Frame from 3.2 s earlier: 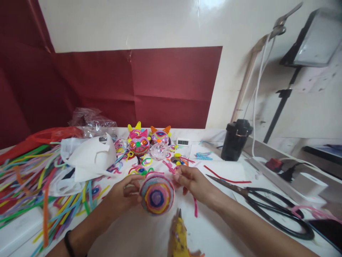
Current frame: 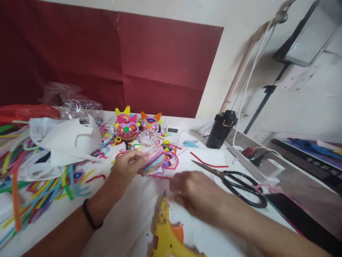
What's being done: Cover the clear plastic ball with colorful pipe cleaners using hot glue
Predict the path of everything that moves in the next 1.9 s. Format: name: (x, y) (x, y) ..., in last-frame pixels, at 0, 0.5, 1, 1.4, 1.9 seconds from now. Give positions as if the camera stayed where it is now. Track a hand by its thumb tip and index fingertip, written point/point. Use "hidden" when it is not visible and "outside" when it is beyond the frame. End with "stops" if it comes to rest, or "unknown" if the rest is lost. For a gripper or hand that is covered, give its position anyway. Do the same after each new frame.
plastic ball wrapped in colorful pipe cleaners: (152, 160) (152, 164) (151, 165) (152, 166) (153, 168)
yellow hot glue gun: (166, 234) (169, 219) (174, 200) (178, 181) hidden
left hand: (151, 158)/(149, 161) (149, 161)/(148, 164) (148, 162)/(147, 165) (148, 161)/(147, 165) (150, 164)/(146, 170)

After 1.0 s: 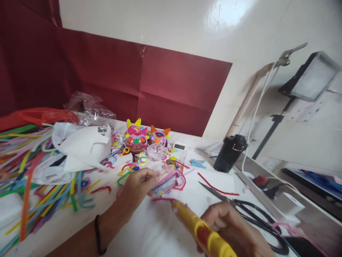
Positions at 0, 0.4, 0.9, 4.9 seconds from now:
yellow hot glue gun: (192, 219) (201, 206) hidden hidden

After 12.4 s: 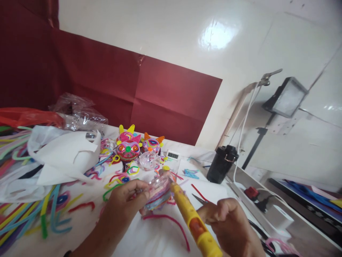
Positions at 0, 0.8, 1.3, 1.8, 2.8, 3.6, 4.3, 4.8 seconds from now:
plastic ball wrapped in colorful pipe cleaners: (158, 193) (151, 181) (151, 181) (150, 181) (158, 199) (158, 200) (160, 202) (162, 203)
pink pipe cleaner: (173, 220) (173, 220) (173, 220) (173, 209) (172, 187) (166, 196) (168, 197) (170, 200)
yellow hot glue gun: (194, 223) (157, 242) (148, 255) outside stops
left hand: (150, 191)/(150, 193) (143, 183)/(143, 183) (143, 184)/(142, 183) (144, 183)/(143, 183) (152, 193)/(152, 197) (155, 194)/(152, 200) (155, 197)/(154, 201) (157, 199)/(155, 204)
right hand: (214, 244)/(221, 222) outside unknown

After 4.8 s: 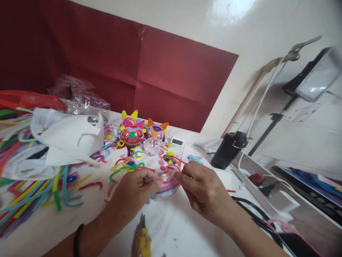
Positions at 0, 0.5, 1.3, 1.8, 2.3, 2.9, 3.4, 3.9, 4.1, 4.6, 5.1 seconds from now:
plastic ball wrapped in colorful pipe cleaners: (166, 184) (167, 184) (163, 189) (164, 186) (165, 186) (162, 191) (163, 192) (163, 193) (162, 191) stops
pink pipe cleaner: (175, 182) (175, 182) (169, 185) (178, 191) (181, 188) (181, 186) (182, 190) (167, 187) (170, 183) (172, 178) (197, 194)
left hand: (161, 181)/(159, 185) (160, 183)/(157, 186) (160, 183)/(156, 188) (157, 186)/(156, 189) (156, 187)/(155, 191) (157, 183)/(153, 190) (156, 188)/(155, 193) (157, 188)/(156, 192) (156, 184)/(154, 188) (159, 179)/(153, 187) (159, 180)/(154, 187)
right hand: (183, 178)/(175, 182) (182, 179)/(179, 188) (171, 182)/(174, 193) (172, 183)/(170, 190) (172, 184)/(173, 188) (171, 184)/(169, 186) (173, 187)/(172, 191) (175, 186)/(174, 191) (178, 184)/(177, 188) (177, 176)/(179, 182) (176, 181)/(179, 181)

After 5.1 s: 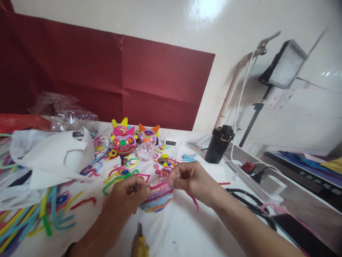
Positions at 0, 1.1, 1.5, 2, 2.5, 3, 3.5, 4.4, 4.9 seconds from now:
plastic ball wrapped in colorful pipe cleaners: (157, 196) (162, 201) (165, 205) (164, 205) (164, 206) (160, 202) (154, 200) (153, 190) (154, 194)
pink pipe cleaner: (189, 194) (186, 196) (188, 196) (184, 194) (184, 194) (179, 191) (166, 200) (175, 193) (173, 181)
left hand: (150, 186)/(146, 194) (155, 192)/(148, 198) (156, 194)/(151, 198) (155, 195)/(153, 201) (156, 195)/(153, 202) (153, 195)/(152, 199) (150, 200)/(150, 206) (150, 197)/(151, 202) (148, 188)/(147, 193)
right hand: (167, 185)/(171, 184) (174, 193)/(176, 188) (178, 195)/(179, 189) (179, 194)/(179, 190) (178, 195)/(177, 190) (172, 190)/(170, 185) (160, 197)/(162, 203) (161, 191)/(163, 200) (180, 166)/(182, 170)

